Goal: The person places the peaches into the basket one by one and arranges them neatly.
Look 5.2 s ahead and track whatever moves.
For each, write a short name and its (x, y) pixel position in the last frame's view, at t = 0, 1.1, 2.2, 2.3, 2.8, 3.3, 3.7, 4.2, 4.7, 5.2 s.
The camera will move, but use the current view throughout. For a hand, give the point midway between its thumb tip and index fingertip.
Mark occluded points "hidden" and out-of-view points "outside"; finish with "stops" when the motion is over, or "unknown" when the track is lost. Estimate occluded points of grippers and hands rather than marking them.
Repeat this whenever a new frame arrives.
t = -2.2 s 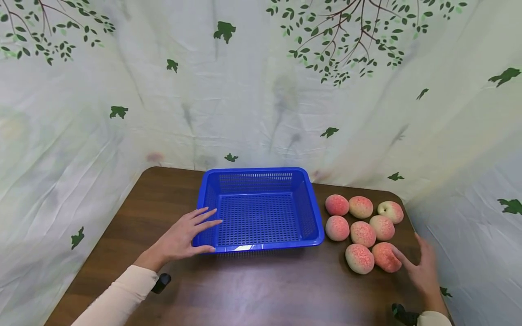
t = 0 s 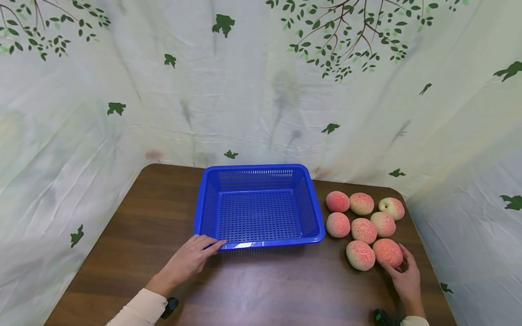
mostly pink peach: (387, 253) (403, 252) (339, 187) (331, 182) (288, 172) (260, 175) (247, 178) (231, 188) (229, 194) (224, 193)
right hand: (384, 249) (400, 248) (335, 185) (326, 180) (283, 171) (254, 173) (242, 178) (226, 187) (222, 193) (218, 192)

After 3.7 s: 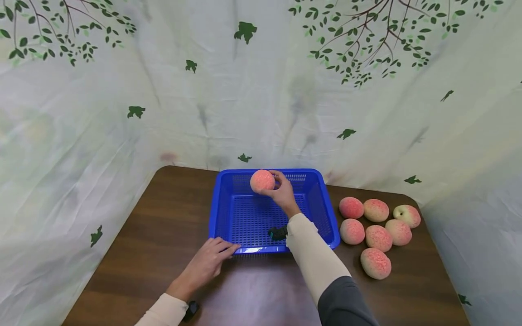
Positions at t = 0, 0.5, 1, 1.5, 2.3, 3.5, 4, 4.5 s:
mostly pink peach: (263, 182) (246, 191) (243, 197) stops
right hand: (256, 181) (240, 190) (236, 196) (232, 195) (254, 186) (347, 192) (374, 219) (380, 249)

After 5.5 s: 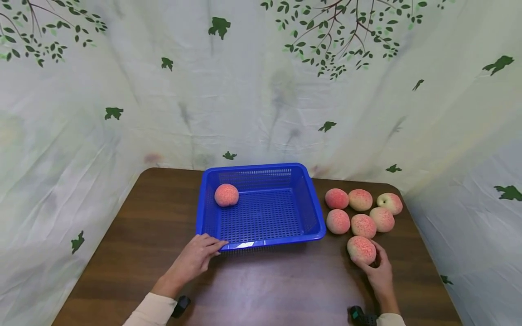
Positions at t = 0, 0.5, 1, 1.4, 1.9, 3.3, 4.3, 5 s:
pink and pale green peach: (361, 250) (363, 251) (367, 248) (373, 238) (362, 218) (283, 172) (251, 184) (249, 191)
right hand: (354, 247) (355, 248) (360, 246) (369, 238) (358, 216) (277, 171) (246, 183) (242, 190)

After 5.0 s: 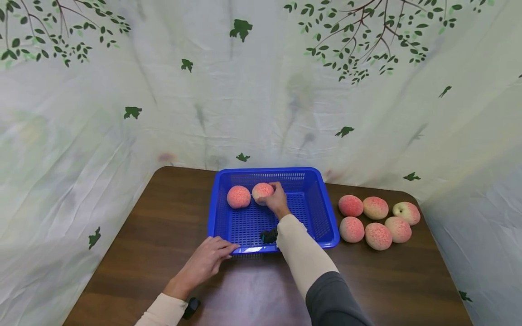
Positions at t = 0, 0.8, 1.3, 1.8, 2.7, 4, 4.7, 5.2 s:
right hand: (255, 192) (254, 192) (266, 182) (285, 182) (341, 197) (372, 231) (370, 233) (374, 235)

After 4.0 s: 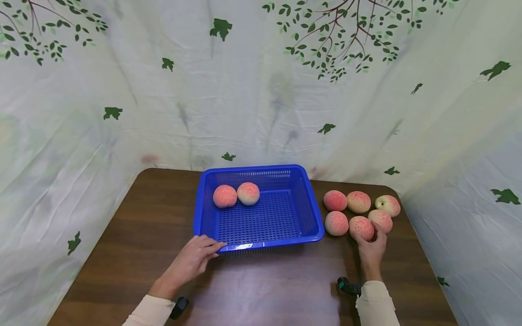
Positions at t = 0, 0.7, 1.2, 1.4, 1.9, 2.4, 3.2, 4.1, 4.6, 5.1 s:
pink and cream peach: (361, 229) (360, 228) (365, 230) (366, 230) (369, 224) (358, 206) (325, 186) (284, 180) (275, 188) (270, 189)
right hand: (355, 225) (353, 227) (357, 229) (360, 230) (365, 223) (352, 206) (320, 186) (278, 180) (270, 188) (264, 190)

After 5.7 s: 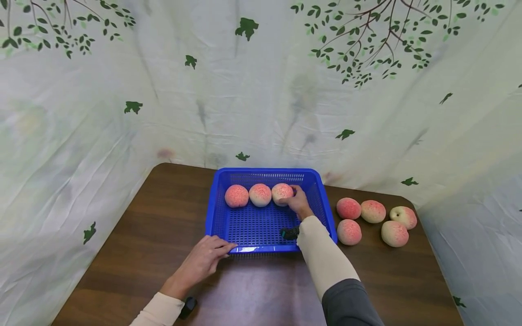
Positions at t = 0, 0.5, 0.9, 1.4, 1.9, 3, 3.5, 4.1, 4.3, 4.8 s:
round pink and cream peach: (349, 232) (349, 232) (349, 232) (349, 232) (349, 232) (351, 233) (350, 232) (354, 225) (355, 220) (350, 208)
right hand: (276, 193) (282, 186) (295, 185) (315, 190) (335, 199) (341, 227) (341, 225) (347, 219) (348, 214) (341, 202)

